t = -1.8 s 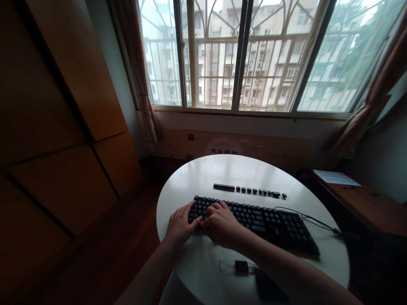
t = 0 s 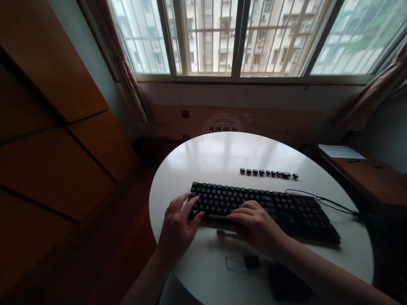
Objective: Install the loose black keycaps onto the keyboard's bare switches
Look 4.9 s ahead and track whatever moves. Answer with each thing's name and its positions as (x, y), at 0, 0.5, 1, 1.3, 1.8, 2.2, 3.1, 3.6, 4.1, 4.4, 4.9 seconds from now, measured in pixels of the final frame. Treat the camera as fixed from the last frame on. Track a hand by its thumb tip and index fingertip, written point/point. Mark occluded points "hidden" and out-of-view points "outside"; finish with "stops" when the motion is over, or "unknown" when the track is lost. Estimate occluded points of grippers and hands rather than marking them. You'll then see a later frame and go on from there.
left hand: (198, 211)/(199, 198) (206, 217)/(213, 210) (203, 215)/(210, 211) (203, 216)/(210, 211) (204, 216)/(210, 212) (205, 215)/(211, 211) (205, 214)/(211, 211) (207, 216)/(211, 212) (208, 219)/(214, 213) (202, 219)/(213, 215) (207, 221)/(219, 215)
right hand: (232, 223)/(226, 219) (230, 223)/(224, 220) (234, 221)/(227, 222) (234, 223)/(229, 225) (242, 223)/(236, 222) (247, 224)/(242, 224) (246, 222)/(243, 224) (245, 221)/(248, 230) (248, 218)/(245, 220) (255, 219)/(243, 221) (261, 200)/(251, 199)

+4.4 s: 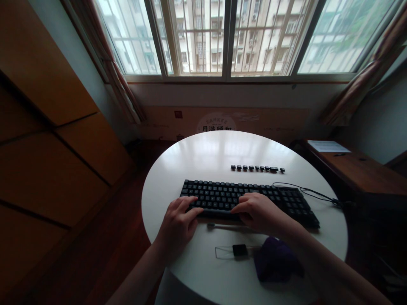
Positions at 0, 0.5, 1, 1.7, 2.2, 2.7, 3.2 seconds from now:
small black keycap: (233, 167) (233, 167) (233, 167) (236, 173) (238, 212) stops
left hand: (192, 215)/(203, 211) (197, 216)/(209, 210) (201, 219)/(212, 209) (197, 213)/(203, 197) (219, 160)/(217, 167) (220, 169)/(218, 173) (224, 176)/(225, 179)
right hand: (242, 212)/(231, 214) (247, 193)/(239, 194) (240, 165)/(236, 164) (236, 176)/(235, 175) (238, 216)/(237, 213) (239, 214)/(239, 216) (238, 215)/(240, 217)

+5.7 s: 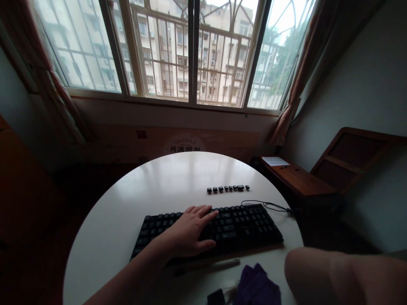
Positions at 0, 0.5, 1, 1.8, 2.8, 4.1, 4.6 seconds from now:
small black keycap: (209, 190) (209, 190) (209, 190) (220, 220) (223, 244) hidden hidden
left hand: (212, 247)/(219, 213) (212, 246)/(219, 214) (212, 247)/(219, 214) (215, 247)/(219, 215) (216, 244)/(221, 211) (221, 247)/(220, 211) (222, 246)/(219, 209)

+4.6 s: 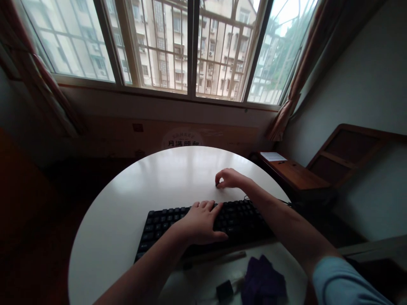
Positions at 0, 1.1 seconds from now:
small black keycap: (218, 185) (236, 236)
right hand: (219, 185)/(217, 184) (237, 243)/(236, 243)

